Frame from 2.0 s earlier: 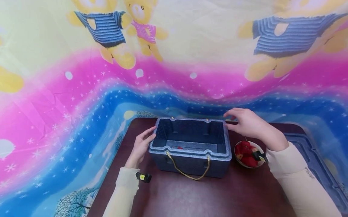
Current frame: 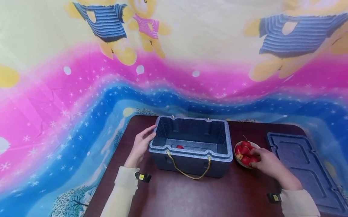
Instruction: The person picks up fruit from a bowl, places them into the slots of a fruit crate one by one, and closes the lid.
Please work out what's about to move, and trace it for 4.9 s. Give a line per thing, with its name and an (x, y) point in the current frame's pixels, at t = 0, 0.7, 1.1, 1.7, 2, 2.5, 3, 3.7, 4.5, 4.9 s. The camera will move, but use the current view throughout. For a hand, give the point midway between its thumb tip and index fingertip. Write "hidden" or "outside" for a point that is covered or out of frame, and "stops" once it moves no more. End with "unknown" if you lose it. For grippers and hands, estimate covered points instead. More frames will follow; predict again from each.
red cherry with stem: (254, 159) (256, 154) (259, 149) (258, 139) (253, 134) (245, 128) (238, 124) (231, 121) (221, 121) (217, 124)
right hand: (252, 161) (255, 156) (257, 151) (256, 140) (251, 136) (243, 130) (236, 126) (229, 121) (219, 123) (215, 126)

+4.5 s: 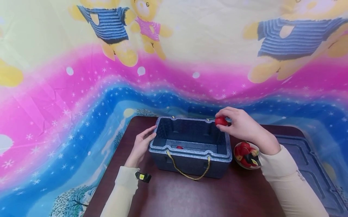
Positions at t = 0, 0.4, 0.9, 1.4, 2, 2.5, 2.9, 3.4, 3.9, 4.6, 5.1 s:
red cherry with stem: (221, 122) (217, 125) (213, 127) (211, 130) (210, 132) (209, 134) (194, 145) stops
right hand: (218, 124) (215, 127) (211, 129) (209, 132) (208, 135) (207, 136) (207, 136) (213, 134) (237, 135) (254, 144) (255, 151)

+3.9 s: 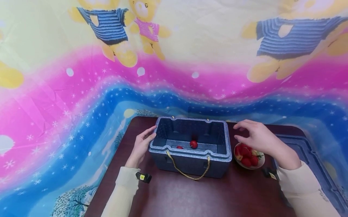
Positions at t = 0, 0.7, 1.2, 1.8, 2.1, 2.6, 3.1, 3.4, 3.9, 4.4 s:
right hand: (237, 134) (254, 144) (255, 151) (252, 158) (251, 156) (247, 154) (245, 153) (244, 153) (244, 153) (248, 151)

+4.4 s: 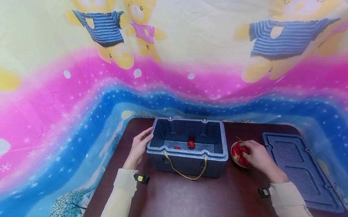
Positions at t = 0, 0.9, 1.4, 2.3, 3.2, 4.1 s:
red strawberry: (244, 149) (244, 144) (244, 140) (242, 133) (237, 128) (233, 126)
right hand: (244, 151) (243, 145) (244, 141) (241, 134) (236, 129) (232, 127)

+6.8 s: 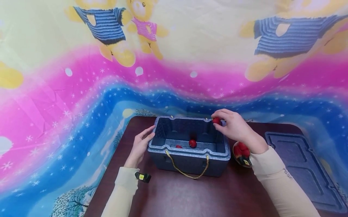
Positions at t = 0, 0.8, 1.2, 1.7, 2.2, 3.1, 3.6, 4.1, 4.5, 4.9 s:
red strawberry: (216, 121) (213, 121) (212, 121) (210, 122) (209, 122) (206, 121) (204, 121) (202, 123) (195, 148) hidden
right hand: (215, 122) (212, 123) (210, 124) (208, 124) (207, 125) (204, 125) (202, 126) (200, 127) (200, 127) (203, 127)

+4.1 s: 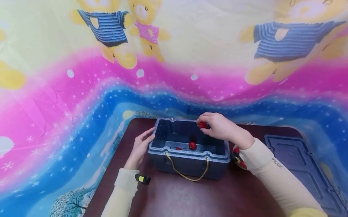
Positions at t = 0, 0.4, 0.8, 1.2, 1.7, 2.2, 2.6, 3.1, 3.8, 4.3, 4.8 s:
red strawberry: (202, 125) (196, 150) hidden hidden hidden hidden hidden hidden hidden hidden hidden
right hand: (200, 129) (200, 129) (204, 129) (214, 126) (233, 126) (250, 135) (250, 146) (245, 155) (246, 158) (247, 157) (248, 155)

